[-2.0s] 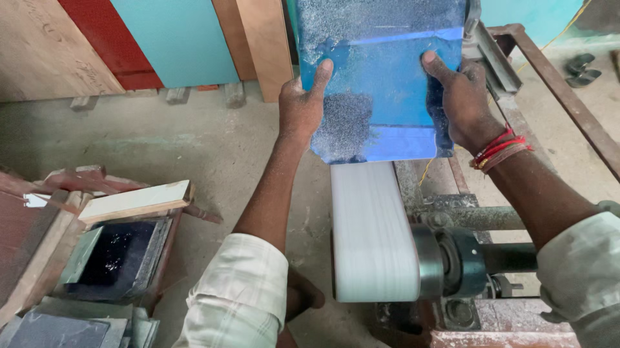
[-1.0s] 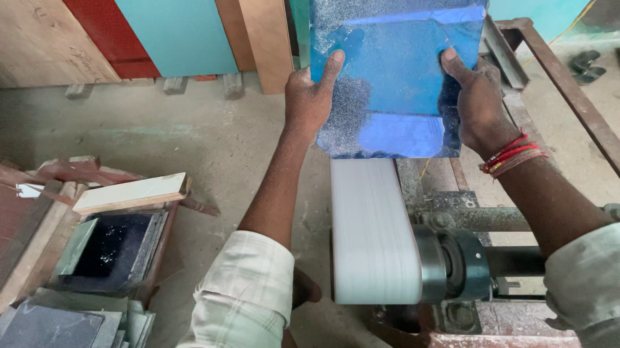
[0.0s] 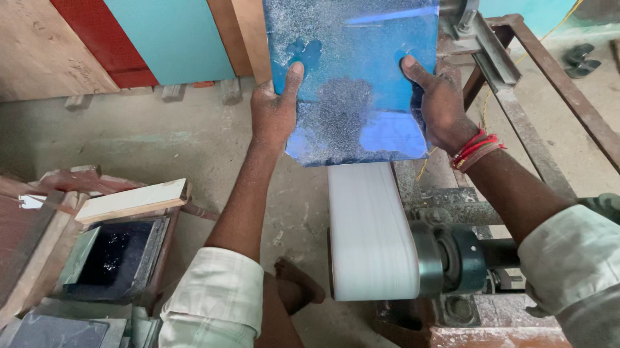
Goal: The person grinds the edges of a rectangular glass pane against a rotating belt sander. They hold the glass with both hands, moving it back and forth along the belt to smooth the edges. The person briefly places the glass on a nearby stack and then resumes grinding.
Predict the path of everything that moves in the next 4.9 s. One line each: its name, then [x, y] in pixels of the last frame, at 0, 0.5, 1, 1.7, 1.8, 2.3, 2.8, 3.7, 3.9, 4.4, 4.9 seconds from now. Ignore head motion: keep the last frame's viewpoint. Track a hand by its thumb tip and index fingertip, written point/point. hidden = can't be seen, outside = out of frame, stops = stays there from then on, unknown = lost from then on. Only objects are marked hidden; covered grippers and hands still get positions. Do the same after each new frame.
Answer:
rectangular mirrored glass pane: [353, 71] [338, 75] [321, 78] [318, 80] [316, 79] [316, 76] [318, 75] [323, 77] [344, 77] [387, 70] [380, 60]
left hand: [300, 69]/[302, 88] [286, 72]/[292, 94] [271, 76]/[279, 92] [269, 78]/[273, 94] [267, 77]/[272, 91] [267, 74]/[271, 89] [268, 73]/[272, 81] [276, 75]/[280, 82] [300, 73]/[299, 84] [342, 64]/[333, 96] [325, 63]/[323, 74]
right hand: [405, 60]/[401, 68] [390, 64]/[384, 59] [372, 72]/[370, 82] [368, 75]/[370, 66] [367, 74]/[366, 72] [370, 74]/[363, 80] [371, 73]/[364, 77] [377, 73]/[371, 75] [399, 68]/[395, 68] [441, 64]/[432, 78] [440, 52]/[444, 78]

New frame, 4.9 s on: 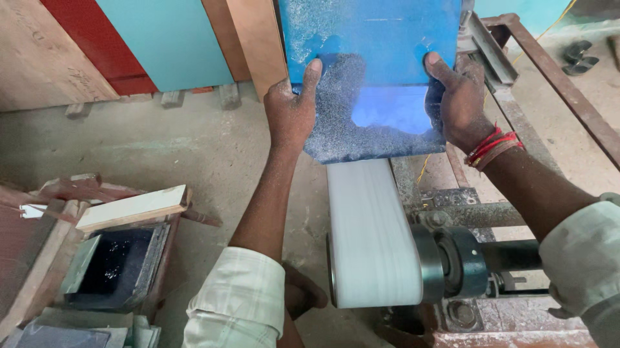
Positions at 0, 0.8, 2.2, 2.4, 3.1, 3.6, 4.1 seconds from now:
rectangular mirrored glass pane: [372, 64] [322, 65] [373, 76] [362, 81] [302, 83] [351, 74] [387, 65]
left hand: [318, 67]/[315, 77] [268, 74]/[270, 89] [323, 72]/[321, 97] [312, 80]/[307, 106] [248, 84]/[254, 111] [293, 74]/[294, 79] [328, 70]/[330, 82]
right hand: [432, 55]/[436, 81] [382, 66]/[373, 74] [425, 64]/[418, 78] [412, 72]/[404, 84] [358, 76]/[365, 100] [411, 64]/[418, 95] [451, 54]/[442, 76]

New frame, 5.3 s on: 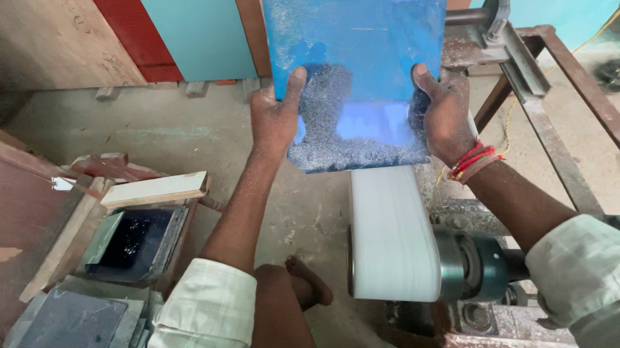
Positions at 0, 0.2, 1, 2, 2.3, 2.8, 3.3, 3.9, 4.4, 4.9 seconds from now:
rectangular mirrored glass pane: [356, 72] [383, 78] [424, 66] [338, 80] [388, 88] [433, 80] [415, 63] [357, 63] [409, 91] [404, 84]
left hand: [302, 76]/[299, 104] [332, 73]/[328, 82] [366, 66]/[363, 86] [289, 79]/[291, 96] [341, 88]/[337, 106] [387, 78]/[374, 105] [352, 67]/[344, 78] [291, 67]/[290, 96] [355, 84]/[347, 96] [350, 76]/[339, 101]
right hand: [418, 67]/[414, 88] [440, 72]/[432, 87] [489, 63]/[475, 76] [401, 77]/[393, 89] [446, 91]/[434, 102] [497, 78]/[488, 93] [486, 66]/[466, 81] [431, 71]/[419, 91] [469, 89]/[462, 107] [465, 83]/[459, 105]

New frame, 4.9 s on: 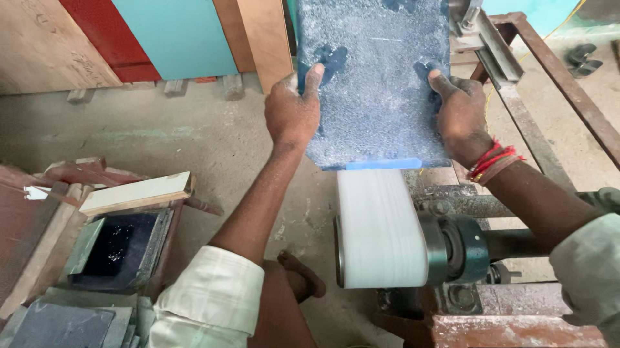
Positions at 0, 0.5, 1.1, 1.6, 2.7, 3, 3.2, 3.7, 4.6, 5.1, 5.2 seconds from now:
rectangular mirrored glass pane: [376, 75] [314, 66] [319, 46] [318, 37] [367, 58] [348, 63] [339, 68] [333, 81] [346, 72] [374, 74] [379, 74]
left hand: [321, 69]/[313, 95] [239, 71]/[249, 98] [236, 37]/[233, 88] [279, 43]/[290, 51] [309, 50]/[308, 67] [291, 59]/[288, 77] [283, 70]/[280, 107] [279, 87]/[275, 117] [292, 82]/[282, 123] [320, 81]/[310, 120] [324, 79]/[314, 118]
right hand: [434, 72]/[430, 95] [380, 59]/[380, 89] [381, 25]/[402, 23] [338, 49]/[355, 23] [418, 10]/[421, 17] [390, 29]/[397, 37] [385, 41]/[393, 64] [373, 52]/[388, 77] [395, 48]/[401, 68] [422, 52]/[433, 80] [426, 52]/[434, 75]

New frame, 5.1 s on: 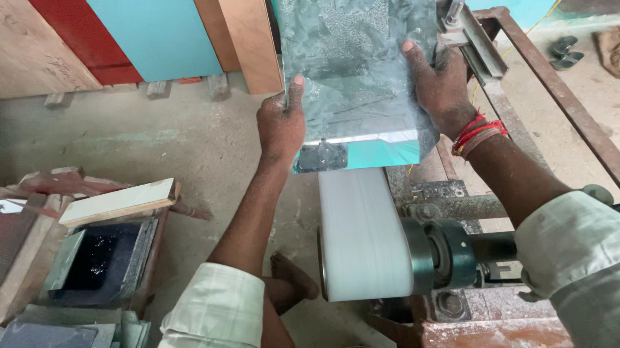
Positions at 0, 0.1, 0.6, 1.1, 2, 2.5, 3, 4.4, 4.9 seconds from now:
rectangular mirrored glass pane: [357, 71] [362, 70] [385, 64] [383, 55] [333, 54] [307, 73] [350, 83] [365, 52] [366, 59]
left hand: [301, 78]/[292, 119] [304, 77]/[296, 118] [327, 73]/[326, 100] [321, 70]/[319, 110] [266, 76]/[266, 116] [245, 90]/[245, 128] [293, 92]/[292, 117] [282, 43]/[281, 48] [283, 56]/[282, 59]
right hand: [406, 46]/[419, 76] [410, 46]/[419, 71] [433, 37]/[441, 61] [438, 27]/[440, 50] [391, 30]/[394, 43] [361, 52]/[372, 83] [395, 60]/[392, 81] [451, 23]/[422, 30] [444, 27]/[444, 39]

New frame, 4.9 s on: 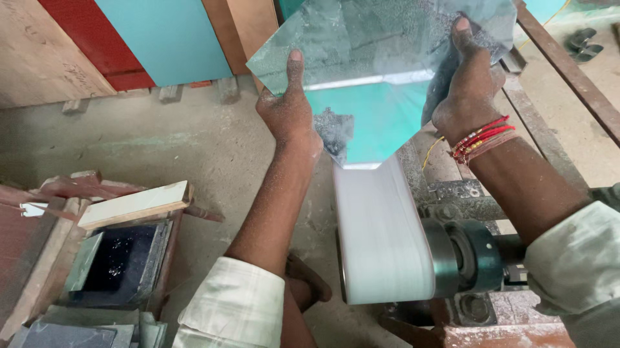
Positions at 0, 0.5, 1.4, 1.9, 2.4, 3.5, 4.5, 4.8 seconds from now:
rectangular mirrored glass pane: [380, 56] [365, 62] [372, 47] [385, 50] [387, 72] [347, 89] [316, 94] [343, 95]
left hand: [297, 56]/[294, 58] [285, 85]/[283, 84] [273, 71]/[274, 66] [292, 81]/[302, 81] [300, 63]/[279, 79] [259, 66]/[256, 87] [230, 71]/[229, 94] [262, 70]/[258, 87]
right hand: [461, 20]/[460, 33] [431, 25]/[464, 38] outside/[464, 20] [471, 38]/[483, 28] [469, 47]/[480, 36] [408, 71]/[416, 78] [378, 79]/[379, 68] [408, 78]/[419, 86]

